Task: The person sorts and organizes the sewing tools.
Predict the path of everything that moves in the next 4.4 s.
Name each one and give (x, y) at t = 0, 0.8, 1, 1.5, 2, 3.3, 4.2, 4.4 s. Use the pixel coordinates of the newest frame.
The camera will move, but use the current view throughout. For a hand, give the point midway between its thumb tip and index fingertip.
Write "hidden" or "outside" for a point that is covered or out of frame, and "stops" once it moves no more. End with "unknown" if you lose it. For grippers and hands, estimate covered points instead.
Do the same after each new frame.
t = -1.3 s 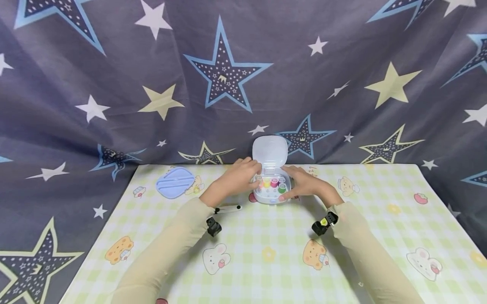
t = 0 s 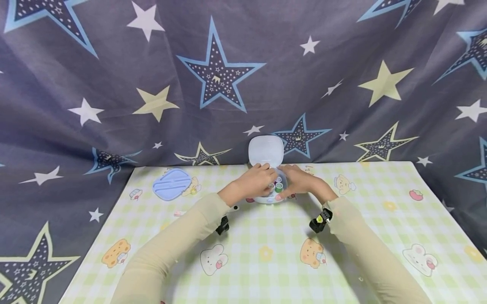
left hand: (266, 184) (266, 185) (267, 185) (268, 184) (268, 186) (246, 168) (196, 168) (186, 168)

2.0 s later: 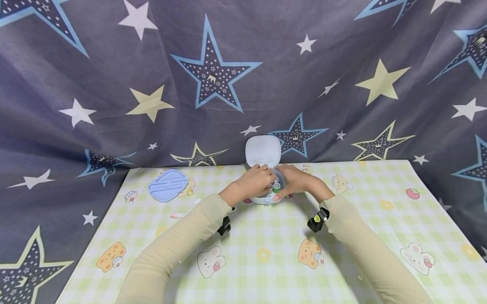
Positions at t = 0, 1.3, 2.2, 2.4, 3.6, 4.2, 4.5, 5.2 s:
left hand: (265, 186) (243, 168) (192, 169) (182, 169) (168, 183) stops

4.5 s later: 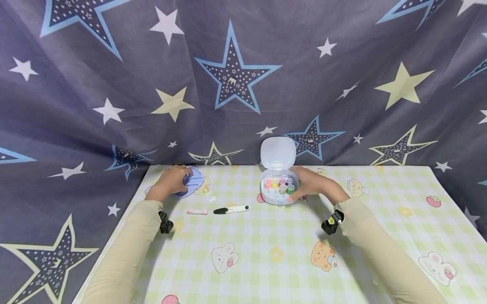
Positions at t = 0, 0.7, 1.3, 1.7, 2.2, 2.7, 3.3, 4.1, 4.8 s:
blue plastic insert tray: (190, 182) (190, 181) (200, 172) (237, 169) (274, 175) (281, 181) stops
left hand: (184, 182) (186, 182) (195, 172) (230, 170) (266, 173) (275, 180) (276, 181) stops

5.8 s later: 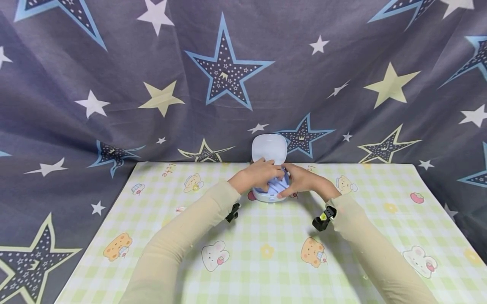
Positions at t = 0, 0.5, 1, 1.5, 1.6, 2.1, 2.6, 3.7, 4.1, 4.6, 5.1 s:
left hand: (268, 185) (269, 185) (268, 185) (264, 178) (262, 175) (240, 160) (226, 170) (219, 206) (218, 206) (220, 206) (224, 203)

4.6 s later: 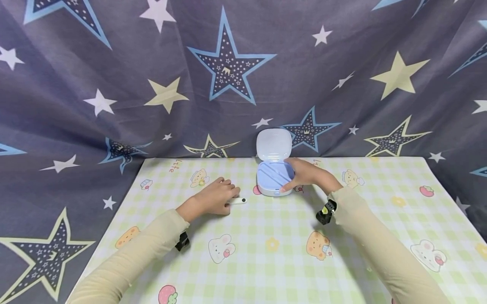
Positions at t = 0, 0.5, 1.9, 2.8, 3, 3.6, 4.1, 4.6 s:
black and white thread snips: (237, 201) (239, 201) (275, 173) (283, 177) stops
left hand: (225, 201) (229, 198) (265, 169) (273, 172) (273, 171) (272, 170) (272, 169) (272, 173)

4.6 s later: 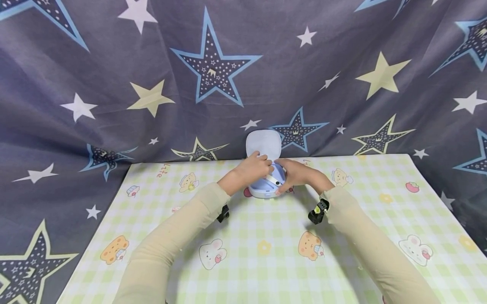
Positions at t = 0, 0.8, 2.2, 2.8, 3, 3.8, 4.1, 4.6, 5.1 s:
small pink needle tube: hidden hidden (184, 209) (184, 209) (184, 209) (187, 208) (188, 208) (190, 208) (203, 197)
left hand: (263, 174) (262, 175) (216, 165) (188, 191) (185, 202) (175, 208) (174, 208) (176, 207) (189, 197)

